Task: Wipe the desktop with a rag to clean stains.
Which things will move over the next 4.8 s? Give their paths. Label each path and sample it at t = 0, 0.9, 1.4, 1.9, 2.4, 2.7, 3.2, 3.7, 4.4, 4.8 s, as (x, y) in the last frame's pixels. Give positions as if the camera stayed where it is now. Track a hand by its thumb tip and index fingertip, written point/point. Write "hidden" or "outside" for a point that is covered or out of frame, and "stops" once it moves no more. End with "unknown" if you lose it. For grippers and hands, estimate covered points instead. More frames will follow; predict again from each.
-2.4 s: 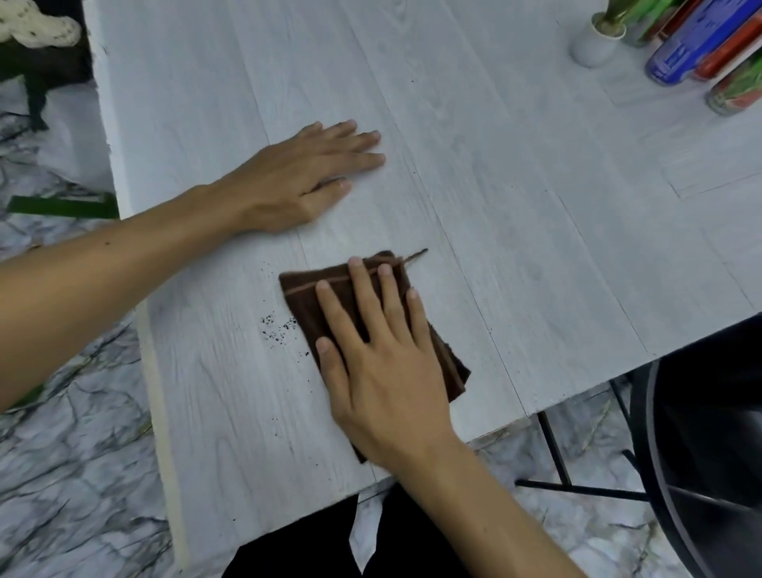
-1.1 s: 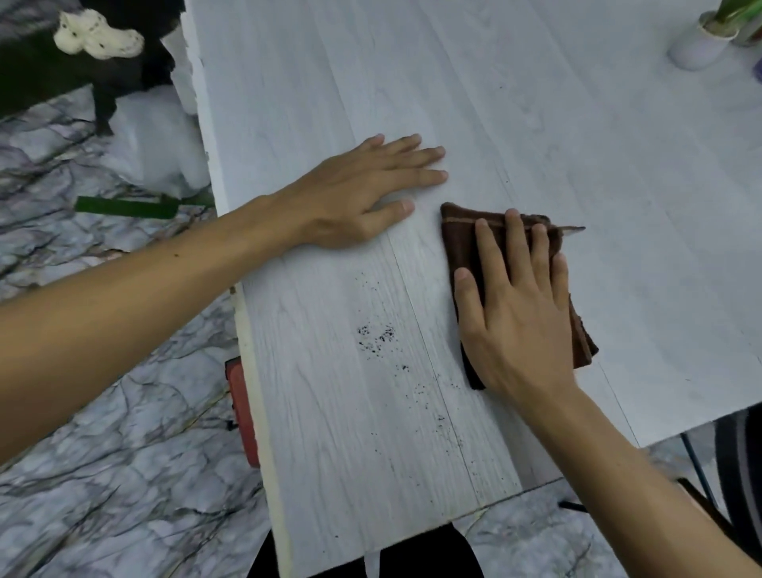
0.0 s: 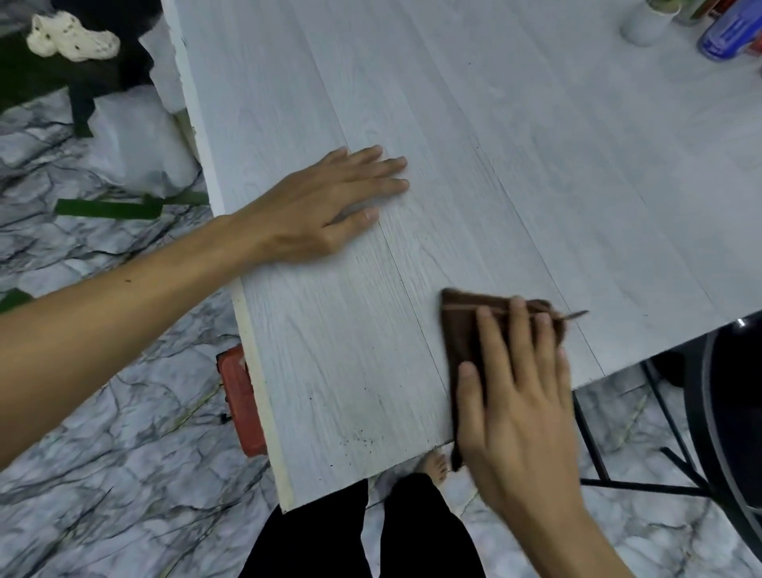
brown rag: (494, 352) (330, 361) (448, 366) (559, 305) (509, 260) (458, 272) (453, 372) (521, 294) (670, 271) (588, 286)
left hand: (375, 210)/(402, 177) (373, 172)/(401, 142) (392, 187)/(422, 155) (422, 181)/(450, 147) (431, 182)/(459, 150) (426, 167)/(455, 151) (464, 193)/(488, 161) (485, 177)/(504, 146) (524, 199)/(540, 160) (528, 190)/(545, 152)
right hand: (474, 362)/(492, 309) (276, 401)/(281, 339) (433, 417)/(424, 356) (526, 281)/(544, 242) (473, 236)/(478, 198) (413, 265)/(411, 228) (438, 405)/(420, 378) (517, 308)/(468, 276) (642, 270)/(613, 234) (577, 314)/(536, 280)

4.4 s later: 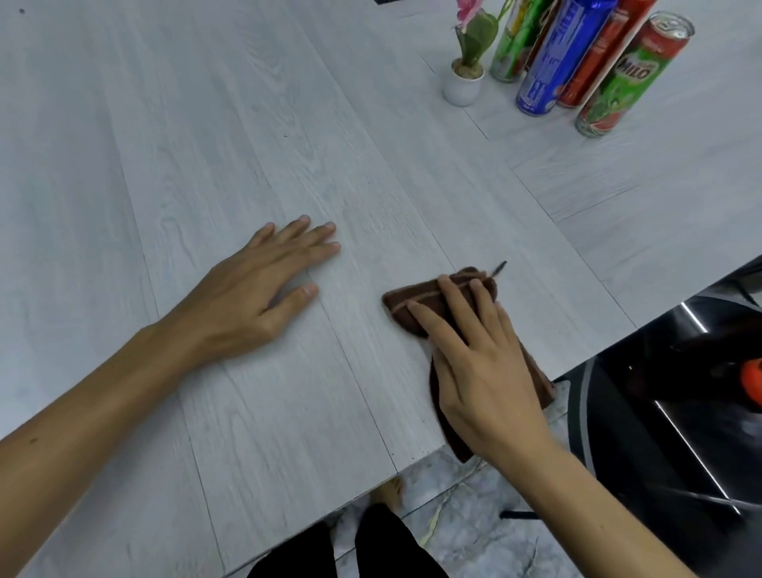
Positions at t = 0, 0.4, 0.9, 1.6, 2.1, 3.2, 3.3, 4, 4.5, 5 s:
brown rag: (464, 346) (382, 371) (457, 285) (527, 335) (513, 331) (530, 339) (532, 341) (544, 353) (539, 352) (579, 395)
left hand: (313, 283)/(334, 238) (318, 272)/(340, 229) (326, 268)/(338, 226) (451, 337)/(442, 290) (500, 330)/(474, 298) (494, 339)/(480, 313) (493, 343)/(481, 315) (505, 347)/(493, 322) (506, 354)/(492, 323) (542, 411)/(526, 383)
right hand: (439, 347)/(418, 306) (363, 408)/(324, 372) (422, 280)/(402, 247) (576, 303)/(574, 249) (541, 325)/(519, 278) (546, 312)/(549, 305) (549, 316)/(550, 305) (563, 332)/(548, 314) (558, 344)/(544, 308) (610, 396)/(601, 361)

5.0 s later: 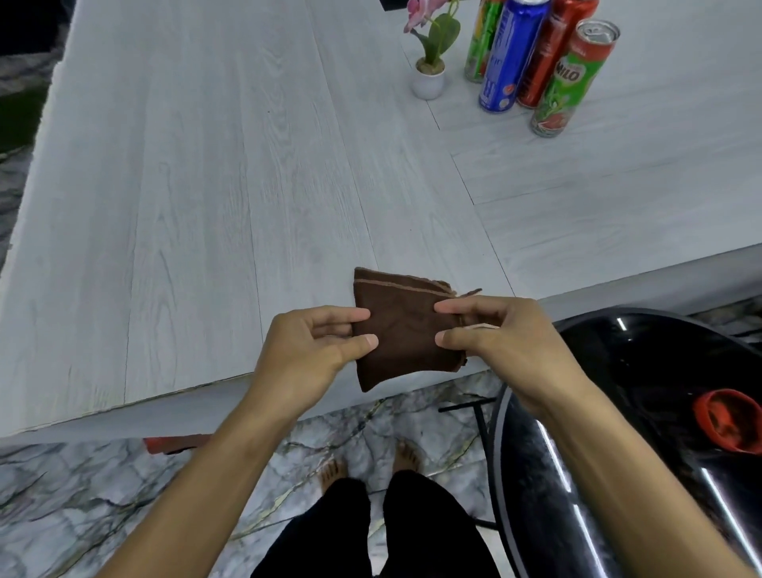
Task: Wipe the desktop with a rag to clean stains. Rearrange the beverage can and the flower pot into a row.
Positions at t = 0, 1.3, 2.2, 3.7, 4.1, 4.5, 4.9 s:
brown rag: (407, 329) outside (622, 551) hidden hidden hidden hidden
left hand: (376, 337)/(369, 312) outside/(688, 574) (608, 520)/(619, 508) (602, 423)/(612, 372) (504, 265)/(505, 214) (476, 168)/(471, 133) (486, 122)/(474, 91)
right hand: (437, 337)/(435, 306) outside (647, 577)/(671, 569) (637, 451)/(675, 413) (550, 292)/(595, 251) (534, 183)/(585, 153) (558, 97)/(609, 82)

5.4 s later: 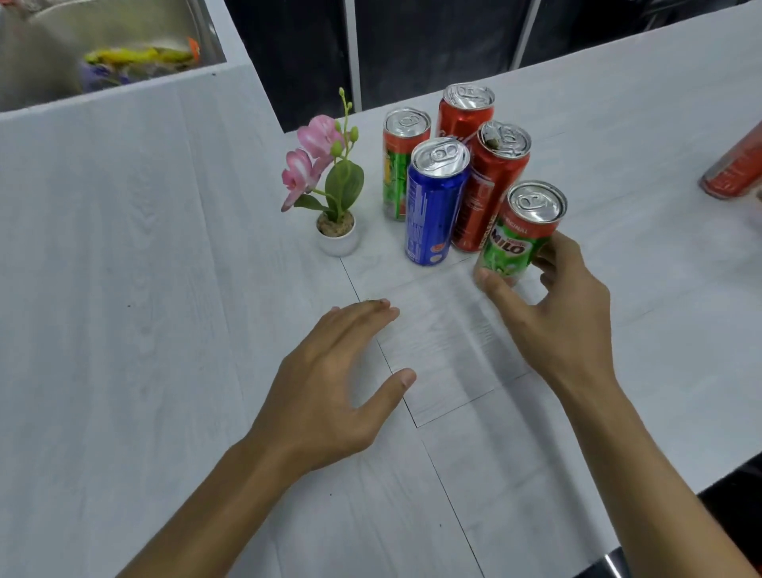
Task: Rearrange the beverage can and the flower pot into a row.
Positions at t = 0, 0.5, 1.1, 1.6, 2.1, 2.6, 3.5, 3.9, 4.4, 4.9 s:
green Milo can: (518, 236) (517, 238) (523, 250) (408, 287) (139, 370) outside outside outside outside outside
left hand: (411, 372)/(395, 308) (412, 374)/(399, 313) (404, 395)/(390, 329) (295, 434)/(287, 359) outside/(7, 455) outside outside outside outside (5, 571)/(12, 474)
right hand: (480, 271)/(535, 229) (483, 260)/(529, 225) (481, 276)/(533, 239) (364, 332)/(409, 282) (61, 439)/(118, 372) outside outside outside outside (34, 541)/(111, 431)

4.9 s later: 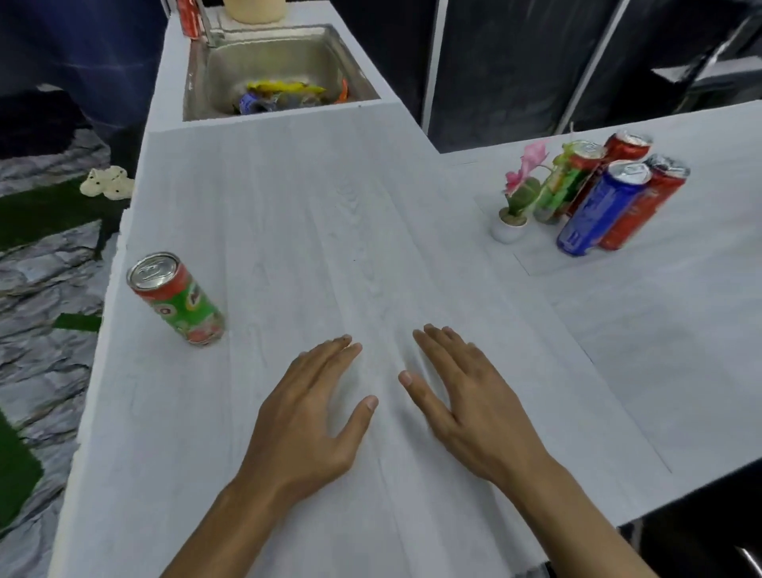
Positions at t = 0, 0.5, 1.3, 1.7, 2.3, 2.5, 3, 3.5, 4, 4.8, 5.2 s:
blue Pepsi can: (602, 210) (602, 210) (602, 210) (593, 209) (585, 215) (577, 221) (505, 241) (371, 266) (262, 272) (252, 276) (244, 276)
red Coca-Cola can: (644, 203) (644, 203) (644, 203) (648, 201) (646, 211) (649, 216) (574, 241) (441, 262) (329, 263) (307, 266) (306, 264)
left hand: (372, 399)/(358, 343) (551, 347)/(524, 300) (654, 234)/(599, 204) (644, 221)/(595, 202) (624, 234)/(582, 213) (620, 241)/(576, 215) (543, 265)/(502, 239) (401, 292)/(364, 267) (288, 298)/(258, 277) (271, 296)/(237, 281) (271, 294)/(233, 280)
right hand: (408, 375)/(419, 325) (572, 338)/(567, 299) (696, 211)/(704, 195) (650, 214)/(665, 195) (628, 234)/(649, 211) (629, 241)/(650, 216) (554, 273)/(574, 239) (421, 296)/(444, 262) (306, 298)/(337, 263) (285, 300)/(316, 267) (284, 299)/(320, 264)

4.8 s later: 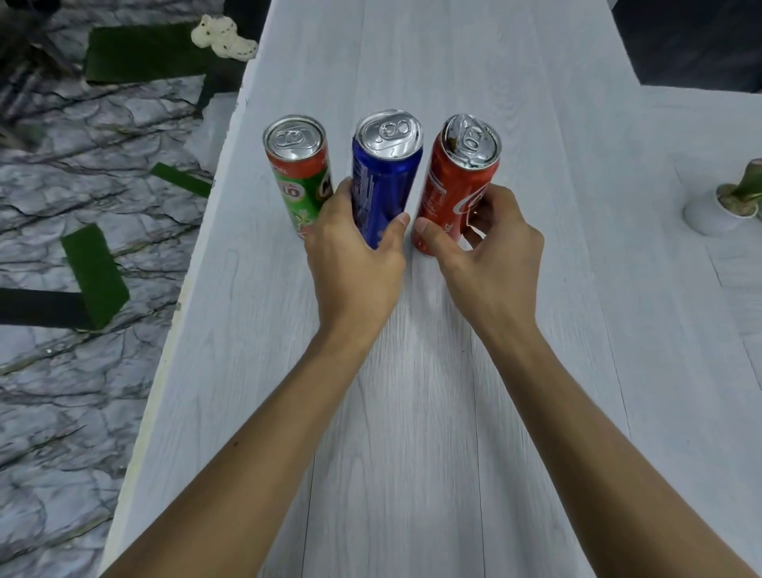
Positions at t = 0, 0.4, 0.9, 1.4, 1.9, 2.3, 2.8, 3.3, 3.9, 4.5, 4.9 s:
blue Pepsi can: (385, 176) (376, 174) (370, 195) stops
red Coca-Cola can: (456, 184) (455, 181) (445, 196) stops
left hand: (406, 209)/(370, 177) (406, 206)/(366, 175) (405, 265)/(362, 229) (501, 314)/(480, 255) (716, 330)/(705, 271) outside outside outside outside outside outside
right hand: (420, 218)/(464, 188) (420, 217)/(469, 186) (454, 252)/(494, 213) (538, 314)/(554, 263) (735, 333)/(749, 288) outside outside outside outside outside outside

